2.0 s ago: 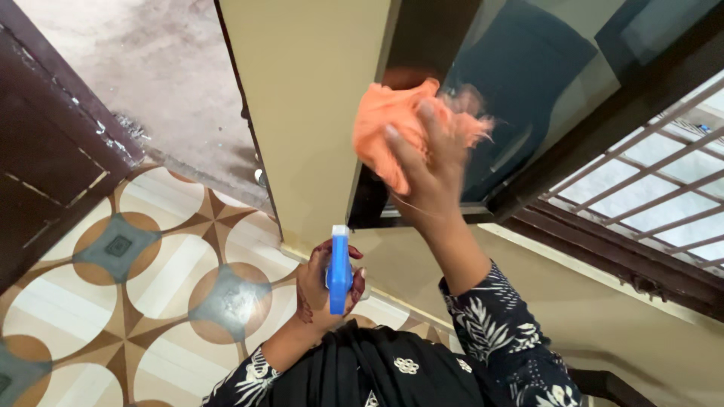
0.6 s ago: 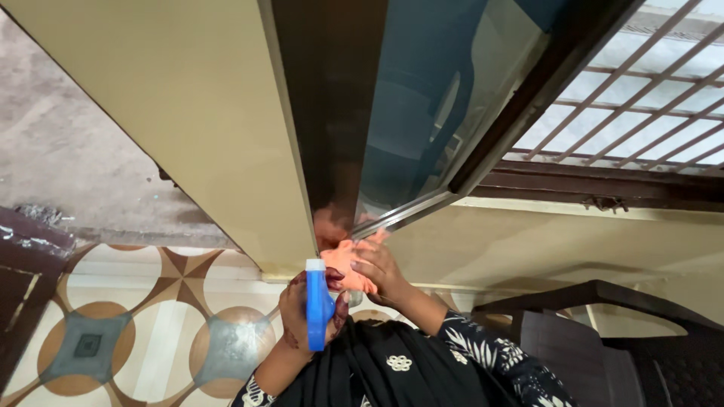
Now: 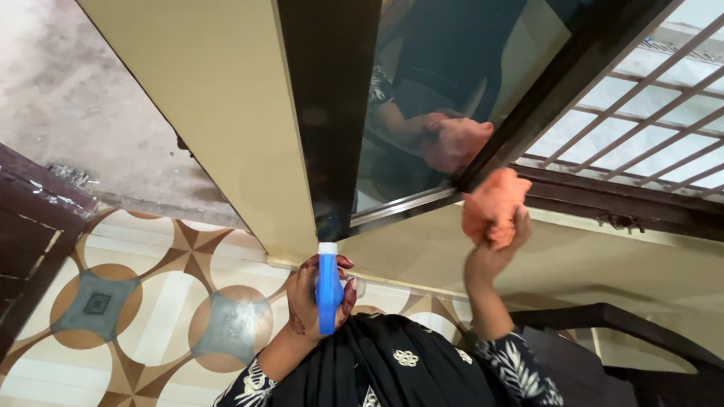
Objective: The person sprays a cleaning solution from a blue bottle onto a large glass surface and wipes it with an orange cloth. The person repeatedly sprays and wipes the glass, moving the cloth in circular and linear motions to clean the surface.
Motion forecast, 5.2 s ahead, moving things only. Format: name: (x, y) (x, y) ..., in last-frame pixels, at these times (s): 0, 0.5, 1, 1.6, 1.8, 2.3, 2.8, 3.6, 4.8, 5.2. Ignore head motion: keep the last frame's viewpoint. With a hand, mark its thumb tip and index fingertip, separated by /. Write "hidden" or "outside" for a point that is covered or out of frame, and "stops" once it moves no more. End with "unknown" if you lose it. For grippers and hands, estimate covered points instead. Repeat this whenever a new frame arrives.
spray bottle with blue head: (329, 292) (327, 289) (323, 289) (345, 278) (349, 278) (361, 282) (355, 284) (339, 288) (346, 284) (353, 286)
orange cloth: (493, 206) (389, 188) (460, 190) (390, 194) (430, 169) (454, 186) (406, 211) (448, 209) (452, 209) (397, 223)
left hand: (352, 276)/(332, 258) (350, 276)/(329, 259) (348, 274)/(329, 260) (367, 270)/(353, 246) (371, 271)/(357, 244) (380, 279)/(368, 249) (376, 277)/(362, 250) (360, 283)/(344, 255) (364, 282)/(349, 253) (372, 283)/(357, 252)
right hand: (493, 221)/(518, 207) (352, 221)/(356, 203) (424, 207)/(449, 186) (358, 222)/(360, 205) (385, 198)/(398, 173) (418, 205)/(445, 182) (381, 237)/(386, 210) (420, 224)/(445, 201) (421, 230)/(433, 206) (373, 251)/(369, 231)

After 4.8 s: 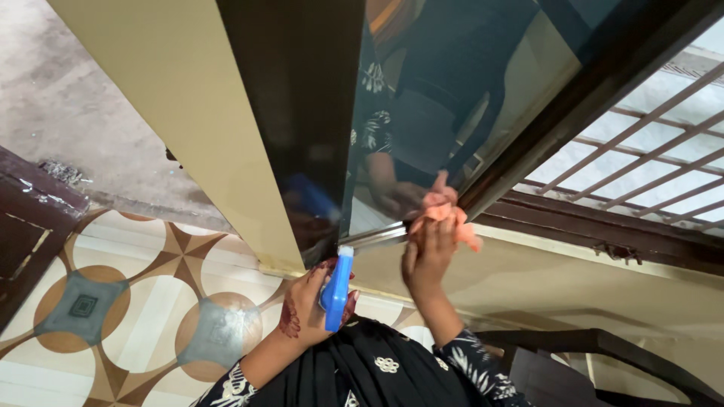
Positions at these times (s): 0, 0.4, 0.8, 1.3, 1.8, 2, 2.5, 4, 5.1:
spray bottle with blue head: (336, 293) (343, 294) (359, 287) (338, 291) (354, 287) (363, 272) (376, 249) (366, 254) (373, 293)
orange cloth: (445, 223) (390, 234) (438, 226) (406, 211) (441, 224) (439, 228) (435, 241) (440, 208) (385, 233)
left hand: (354, 291)/(340, 262) (361, 293)/(348, 261) (375, 291)/(363, 257) (358, 292)/(343, 258) (371, 291)/(356, 257) (382, 282)/(369, 247) (405, 269)/(380, 226) (392, 270)/(375, 234) (383, 316)/(382, 264)
right hand: (413, 241)/(426, 219) (365, 260)/(361, 241) (410, 247)/(415, 219) (381, 233)/(386, 208) (416, 246)/(428, 219) (419, 247)/(428, 218) (437, 256)/(439, 228) (443, 226)/(451, 196) (380, 246)/(375, 235)

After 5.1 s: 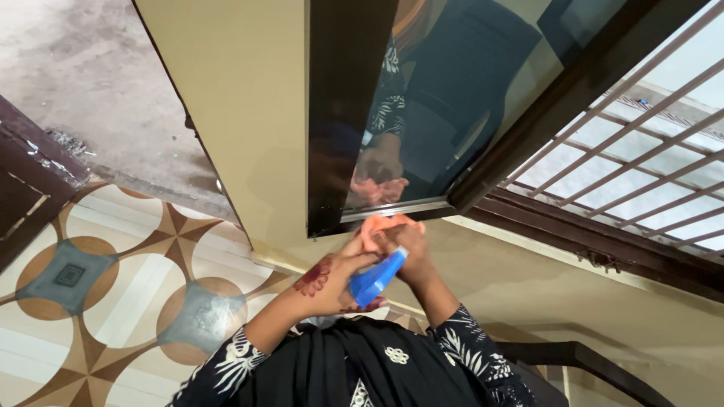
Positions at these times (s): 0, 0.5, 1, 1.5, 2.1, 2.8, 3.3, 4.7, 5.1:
spray bottle with blue head: (373, 282) (326, 266) (322, 249) (324, 256) (329, 257) (330, 287) (346, 298) (303, 275) (314, 271)
orange cloth: (387, 230) (413, 214) (459, 208) (448, 190) (456, 211) (388, 180) (366, 225) (388, 204) (378, 233)
left hand: (381, 304)/(384, 255) (350, 277)/(340, 235) (349, 252)/(338, 222) (351, 261)/(340, 229) (352, 261)/(336, 230) (346, 291)/(336, 254) (342, 301)/(350, 262) (328, 274)/(314, 236) (341, 272)/(330, 236)
right hand: (381, 242)/(378, 229) (381, 217)/(389, 203) (428, 216)/(432, 201) (418, 201)/(428, 184) (433, 220)/(459, 202) (351, 202)/(368, 179) (333, 246)/(340, 236) (346, 216)/(361, 197) (348, 244)/(341, 231)

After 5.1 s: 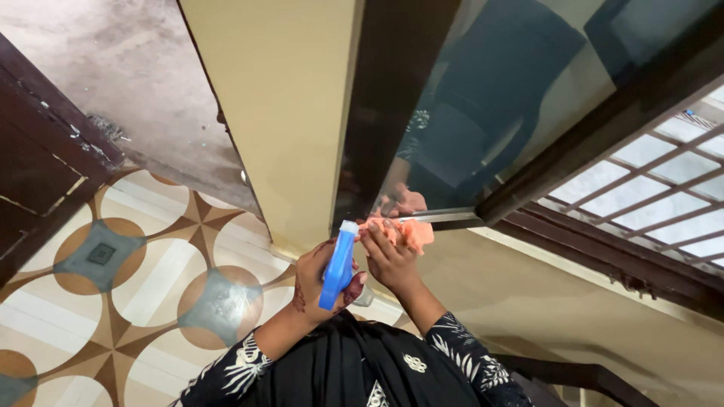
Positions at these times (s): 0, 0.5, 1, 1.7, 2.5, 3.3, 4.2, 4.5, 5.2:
spray bottle with blue head: (337, 270) (324, 282) (308, 284) (323, 284) (334, 286) (297, 269) (316, 290) (323, 285) (368, 306)
orange cloth: (400, 234) (399, 221) (428, 215) (463, 170) (410, 217) (396, 236) (491, 251) (464, 246) (411, 230)
left hand: (364, 273)/(355, 235) (350, 279)/(338, 254) (335, 280)/(321, 250) (348, 282)/(335, 252) (360, 287)/(349, 256) (329, 272)/(324, 245) (335, 278)/(325, 252) (356, 287)/(327, 245) (392, 306)/(380, 281)
right hand: (369, 242)/(363, 230) (372, 234)/(370, 219) (375, 226)/(401, 206) (416, 186)/(428, 171) (389, 228)/(381, 212) (343, 247)/(351, 235) (449, 246)/(467, 246) (426, 252)/(443, 240) (379, 238)/(382, 222)

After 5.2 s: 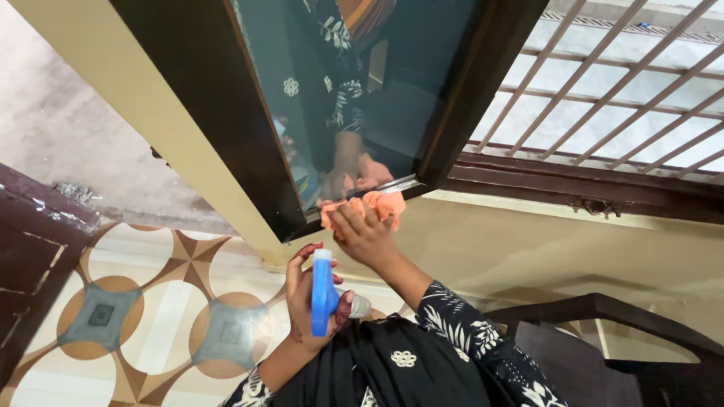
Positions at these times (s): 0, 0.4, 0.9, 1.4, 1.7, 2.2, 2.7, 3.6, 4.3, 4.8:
spray bottle with blue head: (325, 295) (316, 284) (286, 279) (289, 280) (283, 268) (264, 280) (262, 279) (269, 269) (281, 272) (275, 274)
orange cloth: (365, 209) (420, 202) (465, 130) (453, 170) (433, 177) (364, 213) (329, 251) (452, 192) (445, 198) (390, 211)
left hand: (348, 289)/(332, 268) (341, 279)/(327, 258) (312, 276)/(302, 249) (312, 274)/(306, 250) (309, 262)/(295, 236) (291, 271)/(275, 248) (289, 271)/(273, 256) (296, 263)/(282, 244) (308, 268)/(295, 243) (302, 267)/(288, 243)
right hand: (338, 226)/(333, 209) (394, 210)/(404, 192) (434, 137)/(486, 109) (426, 179)/(472, 161) (419, 177)/(464, 156) (336, 228)/(358, 203) (305, 257)/(299, 247) (425, 203)/(436, 189) (420, 207)/(422, 192) (367, 226)/(365, 211)

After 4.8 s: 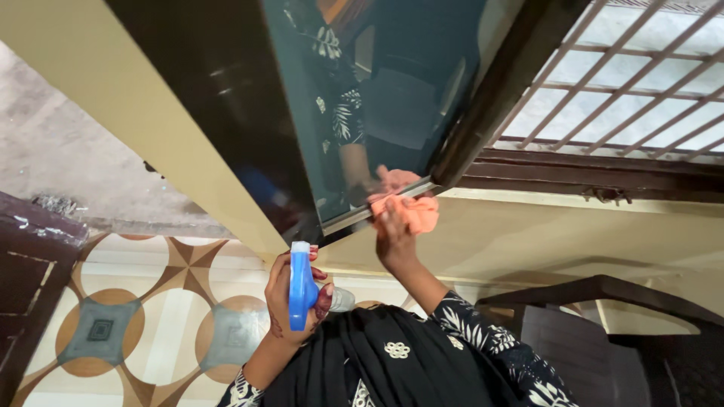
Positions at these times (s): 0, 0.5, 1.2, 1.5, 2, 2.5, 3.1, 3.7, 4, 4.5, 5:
spray bottle with blue head: (303, 288) (284, 303) (293, 300) (296, 298) (288, 303) (289, 301) (274, 300) (294, 302) (291, 303) (281, 308) (270, 315)
orange cloth: (406, 213) (363, 193) (347, 213) (398, 178) (442, 167) (381, 207) (362, 235) (440, 193) (436, 197) (362, 251) (345, 237)
left hand: (330, 280)/(314, 255) (312, 290)/(292, 267) (320, 289)/(303, 266) (323, 290)/(306, 268) (314, 292)/(297, 268) (315, 290)/(298, 269) (303, 283)/(278, 264) (318, 288)/(301, 270) (316, 290)/(298, 270) (306, 292)/(286, 276) (295, 297)/(275, 279)
right hand: (382, 228)/(381, 214) (321, 224)/(340, 213) (322, 219)/(326, 199) (364, 188)/(391, 156) (405, 180)/(434, 141) (332, 238)/(350, 205) (337, 252)/(338, 249) (408, 200)/(422, 184) (410, 204)/(423, 189) (341, 265)/(334, 259) (311, 246)/(291, 243)

